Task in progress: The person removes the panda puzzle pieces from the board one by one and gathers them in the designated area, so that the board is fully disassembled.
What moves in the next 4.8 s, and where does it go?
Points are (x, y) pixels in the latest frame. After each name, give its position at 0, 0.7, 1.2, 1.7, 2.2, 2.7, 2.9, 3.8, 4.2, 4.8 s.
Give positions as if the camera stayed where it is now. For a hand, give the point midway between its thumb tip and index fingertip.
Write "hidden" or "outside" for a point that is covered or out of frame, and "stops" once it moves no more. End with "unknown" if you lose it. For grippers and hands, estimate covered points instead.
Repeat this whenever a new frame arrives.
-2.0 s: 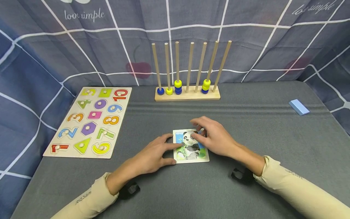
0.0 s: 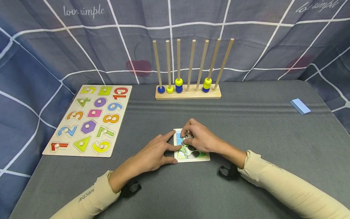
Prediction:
blue sky corner puzzle piece: (180, 136) (180, 136) (180, 136) (180, 135) (180, 135) (180, 134) (180, 134) (186, 134) (201, 132) (218, 132)
right hand: (181, 139) (180, 138) (179, 138) (179, 137) (179, 137) (179, 135) (179, 135) (185, 133) (202, 132) (217, 132)

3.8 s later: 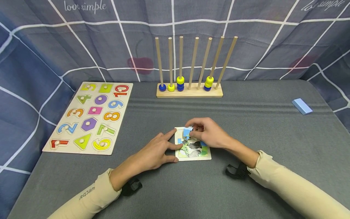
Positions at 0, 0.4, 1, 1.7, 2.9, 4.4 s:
blue sky corner puzzle piece: (188, 133) (203, 131) (220, 132) stops
right hand: (186, 132) (203, 131) (219, 132) (218, 132) (202, 133) (187, 132)

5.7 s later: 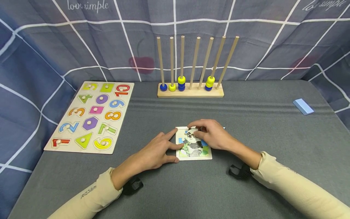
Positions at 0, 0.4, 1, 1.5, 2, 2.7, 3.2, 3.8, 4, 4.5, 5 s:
white panda face puzzle piece: (191, 132) (202, 134) (232, 133) (234, 132) stops
right hand: (189, 131) (202, 135) (233, 133) (236, 132) (235, 132) (232, 129) (213, 132) (199, 135) stops

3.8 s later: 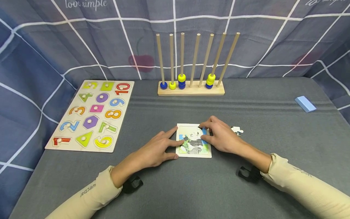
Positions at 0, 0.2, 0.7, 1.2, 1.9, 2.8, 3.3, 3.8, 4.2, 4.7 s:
panda ear and sky corner puzzle piece: (202, 131) (203, 131) (203, 130) (203, 130) (202, 131) (208, 130) (229, 129) (247, 131) (252, 132) (250, 132)
right hand: (199, 133) (199, 133) (199, 133) (199, 132) (201, 132) (209, 129) (229, 128) (248, 130) (252, 132) (250, 132)

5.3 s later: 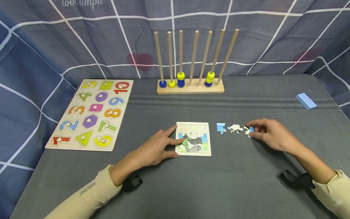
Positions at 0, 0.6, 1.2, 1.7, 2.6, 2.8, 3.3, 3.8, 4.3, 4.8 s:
right hand: (249, 130) (248, 127) (212, 129) (187, 138) (185, 140) (185, 140) (185, 140) (184, 140) (185, 140) (187, 137)

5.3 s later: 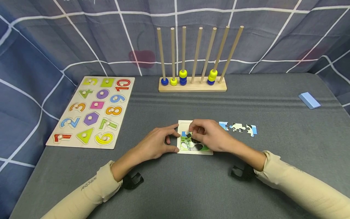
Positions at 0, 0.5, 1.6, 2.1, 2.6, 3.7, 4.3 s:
bamboo and sky edge puzzle piece: (187, 137) (204, 136) (225, 138) (226, 140) (226, 140) hidden hidden
right hand: (190, 135) (209, 136) (230, 139) (231, 140) (231, 140) (200, 137) (193, 139)

